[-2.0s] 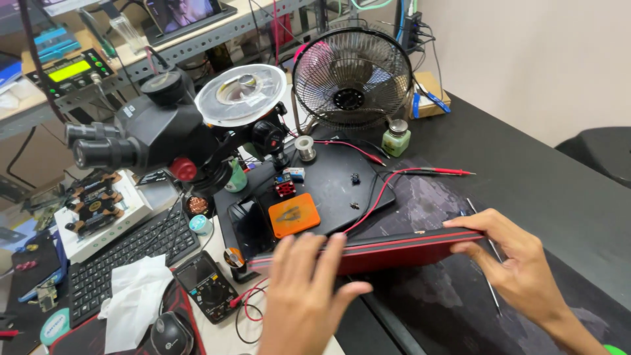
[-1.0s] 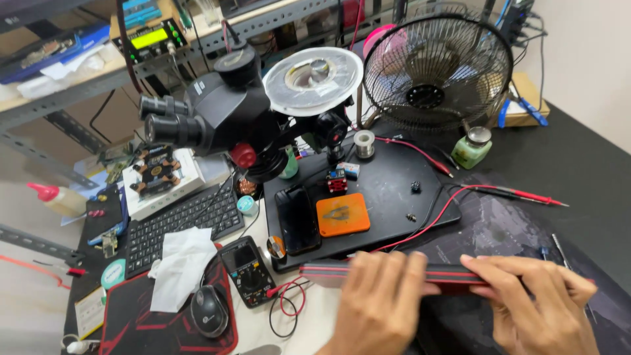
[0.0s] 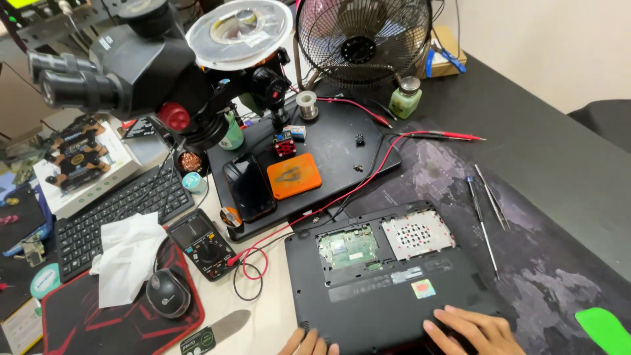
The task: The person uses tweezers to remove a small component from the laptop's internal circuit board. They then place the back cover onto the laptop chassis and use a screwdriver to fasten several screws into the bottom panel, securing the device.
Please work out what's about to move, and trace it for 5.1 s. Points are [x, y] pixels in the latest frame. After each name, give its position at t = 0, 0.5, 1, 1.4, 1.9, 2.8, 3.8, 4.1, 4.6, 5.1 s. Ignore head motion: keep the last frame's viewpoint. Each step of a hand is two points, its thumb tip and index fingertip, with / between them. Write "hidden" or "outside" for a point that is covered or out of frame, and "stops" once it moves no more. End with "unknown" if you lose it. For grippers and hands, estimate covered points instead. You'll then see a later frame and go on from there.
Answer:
black and red laptop: [389, 281] [370, 269] [378, 251] stops
black screwdriver with blue cap: [480, 219] [480, 219] [480, 219] [480, 219] [480, 219] [464, 205] [487, 146] [493, 132] [475, 129] [466, 119]
tiny screw: hidden hidden hidden hidden hidden hidden [397, 170] [414, 167] hidden hidden
left hand: [334, 341]/[324, 338] [338, 320]/[350, 305] [360, 211]/[357, 197] [349, 167]/[351, 160] [345, 167]/[345, 164] [364, 165]/[366, 168] [389, 174]/[392, 178] [403, 182]/[405, 177] [411, 207]/[416, 186] [411, 207]/[415, 185]
right hand: [446, 331]/[430, 323] [429, 324]/[424, 294] [465, 199]/[477, 177] [433, 176]/[439, 155] [359, 169]/[361, 165] [441, 191]/[456, 173] [504, 163]/[513, 152] [506, 150]/[535, 124] [476, 151]/[501, 127] [448, 148]/[471, 123]

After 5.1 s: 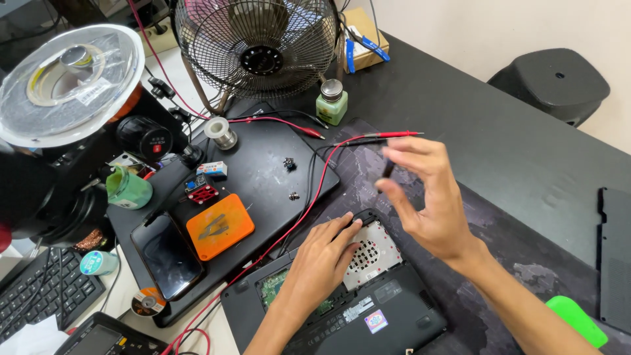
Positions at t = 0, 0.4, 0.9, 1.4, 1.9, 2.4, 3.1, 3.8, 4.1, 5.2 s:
black screwdriver with blue cap: [385, 176] [396, 179] [393, 185] [393, 185] [383, 186] [392, 185] [399, 191] [398, 197] [391, 196] [435, 165]
left hand: [357, 248]/[357, 220] [355, 248]/[356, 221] [355, 249]/[356, 222] [355, 249]/[356, 222] [356, 249]/[356, 222] [356, 250]/[356, 222] [370, 231]/[365, 218] [370, 227]/[368, 220] [367, 224]/[363, 219] [368, 233]/[364, 222]
right hand: [382, 182]/[400, 154] [389, 186]/[411, 163] [385, 187]/[408, 168] [382, 185]/[403, 166] [387, 181]/[396, 163] [385, 187]/[403, 168] [398, 193]/[406, 164] [401, 202]/[411, 176] [397, 197]/[406, 177] [432, 166]/[464, 115]

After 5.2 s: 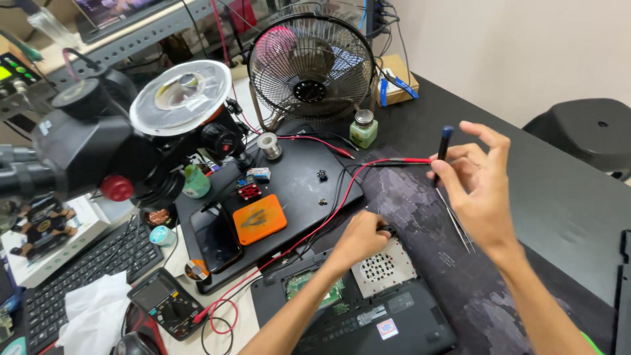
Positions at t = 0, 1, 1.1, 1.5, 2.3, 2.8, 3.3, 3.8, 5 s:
black screwdriver with blue cap: [438, 170] [390, 224] stops
black laptop back cover panel: [624, 291] outside outside [531, 234] [348, 278] [342, 276] [347, 274] [346, 279] [343, 279]
left hand: [386, 234]/[384, 226] [477, 275]/[481, 251] [481, 285]/[489, 263] [500, 316]/[486, 266] [287, 291]/[299, 271] [301, 315]/[295, 257] [307, 314]/[295, 261] [304, 316]/[284, 274] [296, 301]/[291, 290]
right hand: [432, 167]/[457, 132] [599, 281]/outside [604, 285]/outside [532, 227]/[570, 190] [382, 250]/[374, 232] [382, 263]/[370, 229] [394, 270]/[374, 231] [397, 270]/[379, 234] [378, 275]/[400, 238]

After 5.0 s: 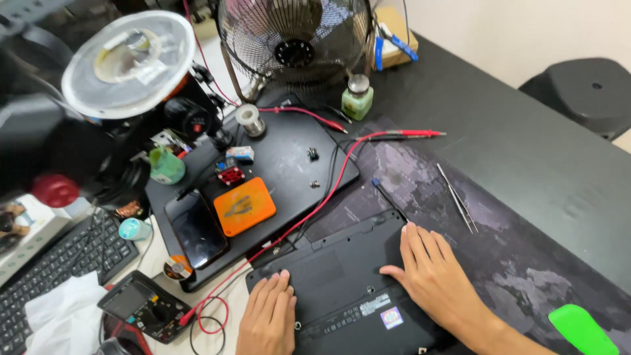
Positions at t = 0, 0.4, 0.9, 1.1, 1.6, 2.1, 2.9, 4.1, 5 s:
black screwdriver with blue cap: [392, 203] [392, 203] [392, 203] [392, 203] [392, 203] [410, 222] [376, 187] [376, 191] [373, 191]
black laptop back cover panel: [345, 270] [344, 271] [335, 279] [335, 281] [332, 284] [350, 277] stops
left hand: [295, 298]/[290, 287] [310, 297]/[294, 286] [310, 301]/[294, 281] [307, 303]/[293, 284] [290, 321]/[285, 296] [300, 224]/[298, 216] [316, 194]/[315, 190] [338, 201]/[336, 197] [314, 198]/[313, 190]
right hand: [385, 267]/[408, 226] [372, 267]/[383, 224] [330, 295]/[337, 245] [329, 297]/[326, 253] [318, 294]/[303, 265] [385, 198]/[389, 181] [362, 186]/[358, 176] [348, 198]/[352, 195] [350, 200]/[355, 195]

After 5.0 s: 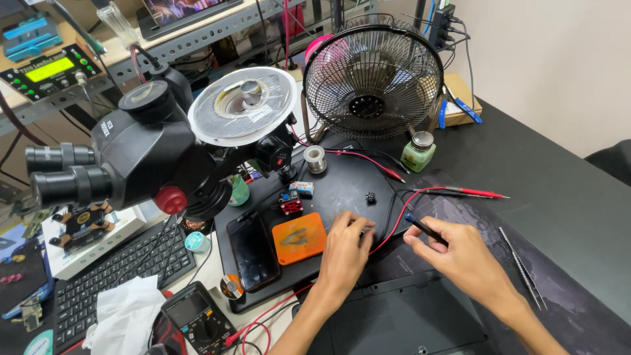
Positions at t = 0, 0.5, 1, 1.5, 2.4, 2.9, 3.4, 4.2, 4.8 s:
black screwdriver with blue cap: [434, 235] [433, 235] [436, 223] [481, 206] [469, 210] [343, 270] [275, 291] [249, 301] [247, 304]
tiny screw: hidden hidden hidden [390, 231] [376, 246] hidden hidden hidden hidden
left hand: [372, 233]/[371, 225] [398, 248]/[396, 238] [393, 239]/[389, 233] [378, 228]/[382, 230] [383, 247]/[380, 221] [277, 336]/[289, 318] [278, 342]/[287, 323] [282, 352]/[296, 316] [285, 350]/[297, 315]
right hand: [410, 241]/[414, 236] [409, 243]/[411, 246] [417, 230]/[414, 222] [496, 207]/[509, 188] [487, 206]/[504, 182] [365, 263]/[382, 237] [300, 289]/[294, 268] [270, 299]/[266, 279] [268, 299]/[259, 286]

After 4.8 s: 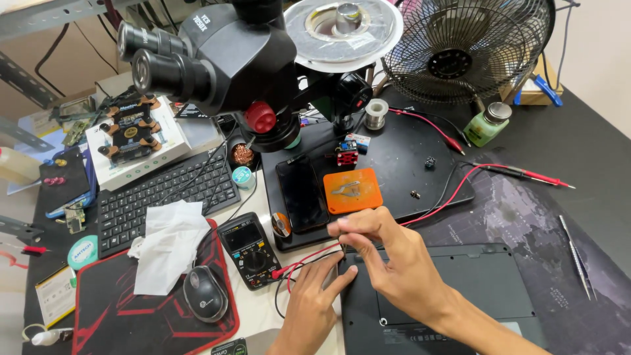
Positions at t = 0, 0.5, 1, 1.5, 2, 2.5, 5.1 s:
black screwdriver with blue cap: [343, 240] [357, 244] [521, 197] [515, 204] [521, 215] [514, 211] outside
left hand: [331, 299]/[352, 268] [328, 296]/[354, 269] [410, 214]/[418, 196] [434, 198]/[432, 192] [473, 215]/[470, 209] [446, 202]/[441, 196] [461, 269]/[433, 273]
right hand: [348, 243]/[349, 226] [376, 244]/[392, 224] [516, 205]/[514, 174] [515, 212]/[508, 191] [492, 213]/[486, 211] [491, 216]/[493, 209] outside

